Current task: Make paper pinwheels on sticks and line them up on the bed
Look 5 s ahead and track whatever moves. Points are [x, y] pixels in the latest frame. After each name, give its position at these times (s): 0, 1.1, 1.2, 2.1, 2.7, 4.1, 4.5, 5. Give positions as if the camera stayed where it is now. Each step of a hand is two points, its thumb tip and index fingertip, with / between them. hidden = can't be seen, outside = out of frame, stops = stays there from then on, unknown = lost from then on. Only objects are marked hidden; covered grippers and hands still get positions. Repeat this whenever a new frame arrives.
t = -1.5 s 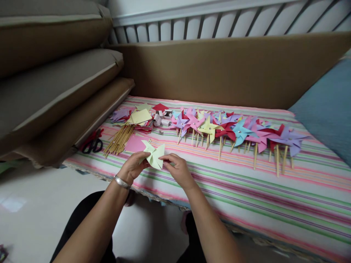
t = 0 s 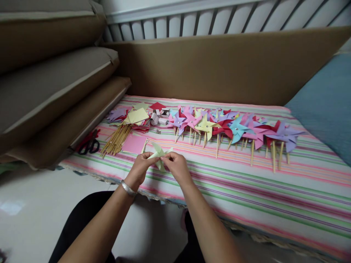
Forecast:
light green paper pinwheel: [160, 155] [159, 157] [159, 157] [133, 125] [126, 122] [139, 123] stops
left hand: [160, 158]/[159, 158] [159, 156]/[159, 156] [159, 156]/[159, 155] [132, 124]/[132, 124] [125, 121]/[125, 121] [138, 122]/[138, 122] stops
right hand: [162, 157]/[163, 160] [159, 157]/[158, 154] [158, 157]/[157, 154] [159, 134]/[159, 132] [158, 133]/[159, 134] [163, 149]/[160, 148] [165, 146]/[161, 146] [161, 150]/[159, 150]

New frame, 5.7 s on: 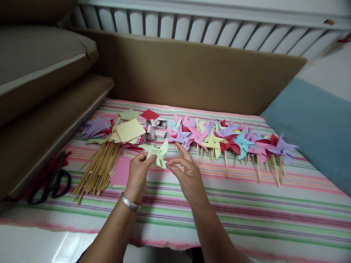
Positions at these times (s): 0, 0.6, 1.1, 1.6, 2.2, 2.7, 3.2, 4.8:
light green paper pinwheel: [157, 153] [165, 156] [164, 156] [167, 159] [169, 161] [169, 162] [171, 164] [85, 185]
left hand: [157, 155]/[156, 154] [166, 159]/[163, 160] [165, 159]/[162, 161] [168, 161]/[167, 161] [169, 162]/[166, 164] [170, 165]/[164, 164] [171, 165]/[160, 169] [74, 178]/[97, 177]
right hand: [170, 164]/[167, 165] [169, 162]/[167, 162] [168, 162]/[166, 163] [169, 163]/[170, 163] [170, 163]/[172, 163] [170, 164]/[173, 164] [170, 164]/[173, 165] [82, 165]/[79, 162]

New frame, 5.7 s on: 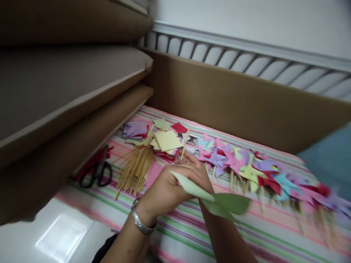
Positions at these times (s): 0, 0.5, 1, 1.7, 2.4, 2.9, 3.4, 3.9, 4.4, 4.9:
light green paper pinwheel: [214, 200] [227, 203] [235, 200] [225, 190] [223, 190] [222, 189] stops
thin bamboo stick: hidden [221, 176] [228, 181] [229, 185] [229, 187] [225, 187] stops
left hand: [212, 192]/[214, 196] [227, 201]/[222, 200] [237, 198]/[233, 198] [227, 189]/[227, 188] [225, 187]/[226, 187] [225, 187]/[226, 188] [222, 185]/[224, 187] stops

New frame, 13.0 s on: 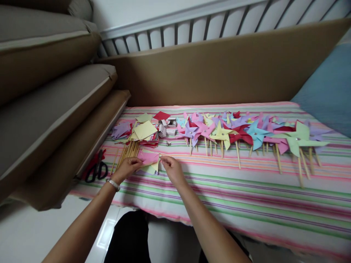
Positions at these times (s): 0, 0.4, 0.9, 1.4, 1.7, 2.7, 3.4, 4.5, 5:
pink paper square with diagonal slits: [149, 159] [148, 149] [174, 153] [172, 153] [171, 155] [177, 148] [164, 150] [170, 154] [170, 156]
left hand: [144, 163]/[143, 167] [141, 154]/[141, 155] [162, 148]/[162, 151] [163, 147]/[165, 148] [168, 152]/[169, 150] [164, 145]/[162, 141] [159, 146]/[160, 144] [169, 148]/[169, 149] [169, 156]/[168, 150]
right hand: [163, 161]/[159, 157] [166, 158]/[163, 154] [182, 148]/[181, 147] [178, 149]/[177, 147] [176, 150]/[175, 149] [185, 148]/[181, 147] [168, 161]/[164, 159] [172, 153]/[174, 155] [171, 155]/[177, 145]

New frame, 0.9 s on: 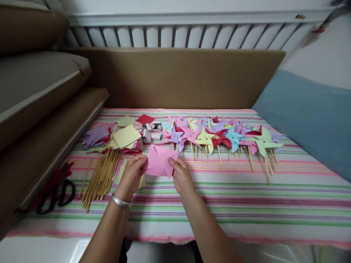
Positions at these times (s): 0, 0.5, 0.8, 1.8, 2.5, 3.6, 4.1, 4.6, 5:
pink paper square with diagonal slits: [161, 161] [158, 161] [157, 164] [164, 156] [149, 158] [155, 163] [155, 165] [160, 170] [164, 165]
left hand: [148, 158]/[147, 162] [148, 156]/[151, 157] [154, 163]/[155, 160] [149, 154]/[147, 150] [144, 155]/[145, 153] [156, 158]/[155, 159] [156, 166]/[154, 159] [159, 171]/[157, 163] [161, 165]/[155, 170]
right hand: [169, 157]/[168, 155] [165, 157]/[163, 155] [163, 159]/[162, 158] [174, 157]/[170, 156] [155, 172]/[150, 171] [159, 163]/[160, 165] [157, 165]/[163, 152] [160, 169]/[164, 152] [164, 163]/[167, 151]

